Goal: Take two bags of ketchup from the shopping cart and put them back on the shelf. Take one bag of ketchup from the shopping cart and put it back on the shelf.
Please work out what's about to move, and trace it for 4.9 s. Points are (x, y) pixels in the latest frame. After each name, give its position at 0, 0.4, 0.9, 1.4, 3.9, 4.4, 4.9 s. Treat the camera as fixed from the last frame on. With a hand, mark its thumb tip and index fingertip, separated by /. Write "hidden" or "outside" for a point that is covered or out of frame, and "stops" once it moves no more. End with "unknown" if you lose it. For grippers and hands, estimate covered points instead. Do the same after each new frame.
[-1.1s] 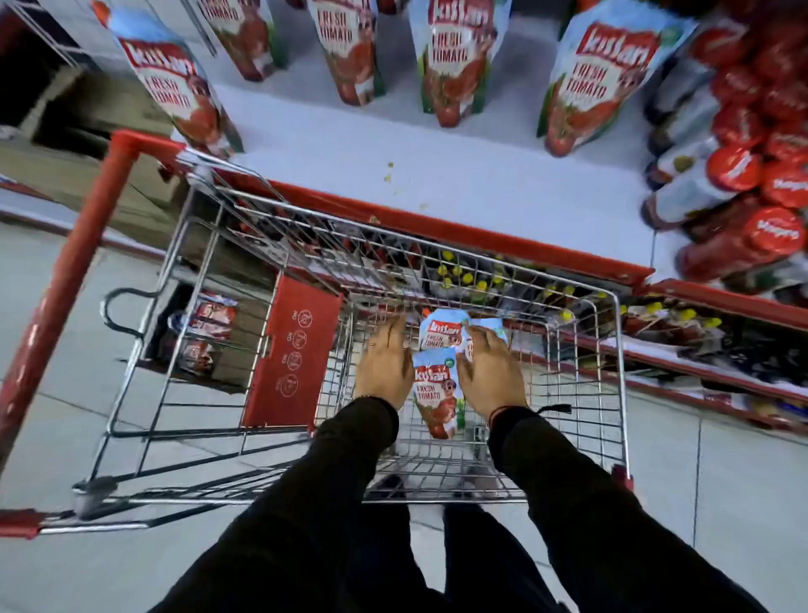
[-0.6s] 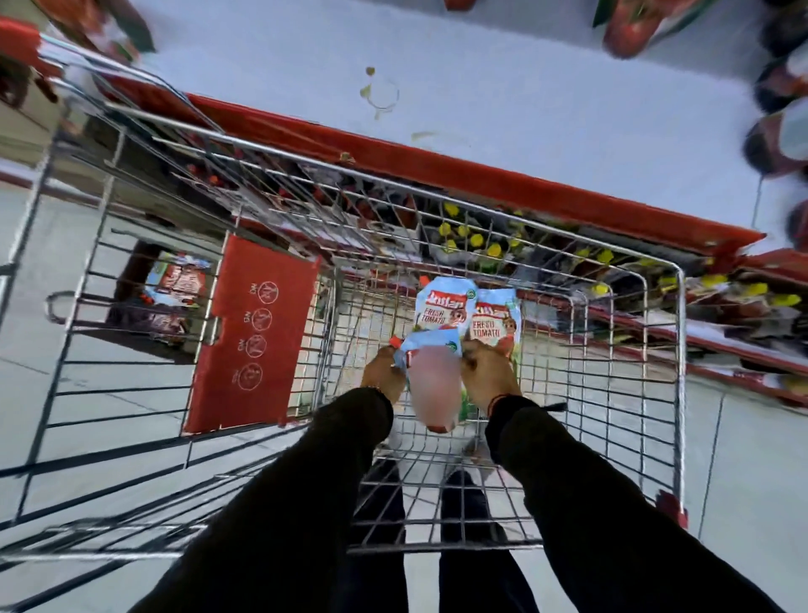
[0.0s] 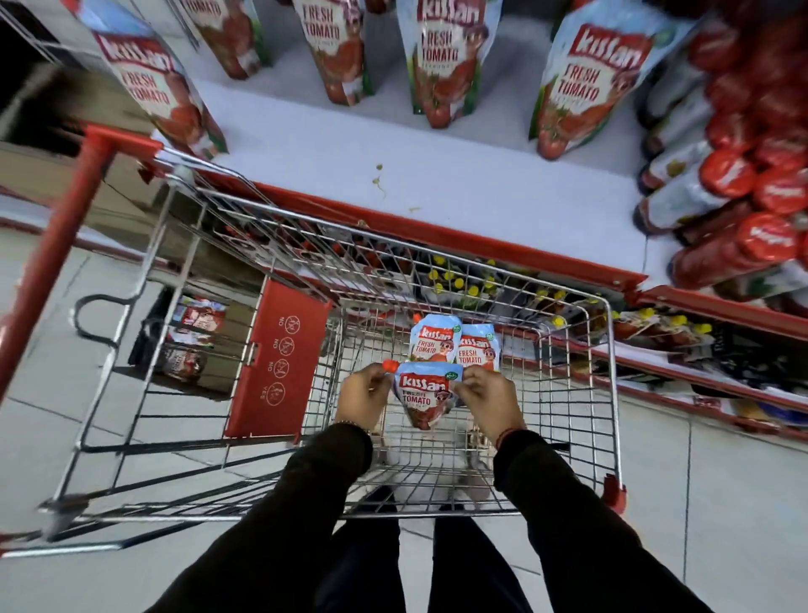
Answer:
Kissan tomato ketchup pouch: (424, 393) (382, 318) (283, 136) (300, 135) (292, 145) stops
Kissan tomato ketchup pouch: (433, 340) (433, 340) (433, 340) (433, 340) (428, 365) (434, 358) (440, 308)
left hand: (386, 379)/(391, 376) (326, 298)/(333, 288) (202, 91)/(210, 77) (225, 93)/(234, 84) (406, 355)/(413, 356) (405, 357)/(412, 356) (398, 295)/(399, 294)
right hand: (453, 387)/(456, 389) (417, 308)/(422, 300) (323, 115)/(331, 116) (327, 117)/(338, 119) unknown

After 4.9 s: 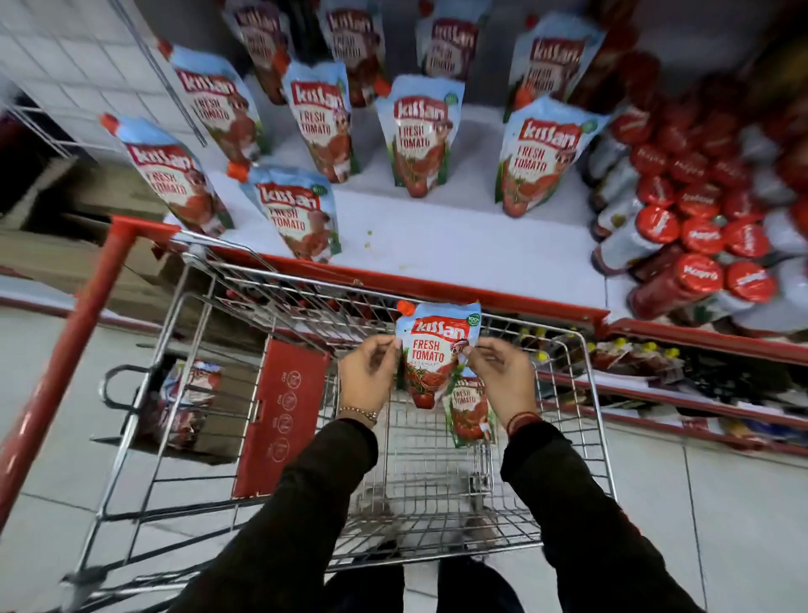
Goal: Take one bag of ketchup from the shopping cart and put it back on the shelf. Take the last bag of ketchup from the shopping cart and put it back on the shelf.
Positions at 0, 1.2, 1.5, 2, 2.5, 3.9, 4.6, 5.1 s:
Kissan tomato ketchup pouch: (433, 353) (413, 237) (406, 236) stops
Kissan tomato ketchup pouch: (470, 408) (470, 408) (470, 408) (470, 408) (470, 408) (529, 325) (539, 243) (539, 253)
left hand: (394, 344)/(395, 343) (369, 231)/(369, 227) (376, 249)/(364, 234) (440, 369)/(436, 362) (443, 409)/(439, 406) (486, 330)/(485, 324) (497, 239)/(495, 236) (492, 248)/(492, 230)
right hand: (466, 351)/(467, 349) (451, 240)/(452, 236) (460, 258)/(463, 249) (497, 376)/(496, 375) (503, 410)/(498, 412) (566, 347)/(570, 342) (575, 261)/(579, 263) (580, 270)/(582, 256)

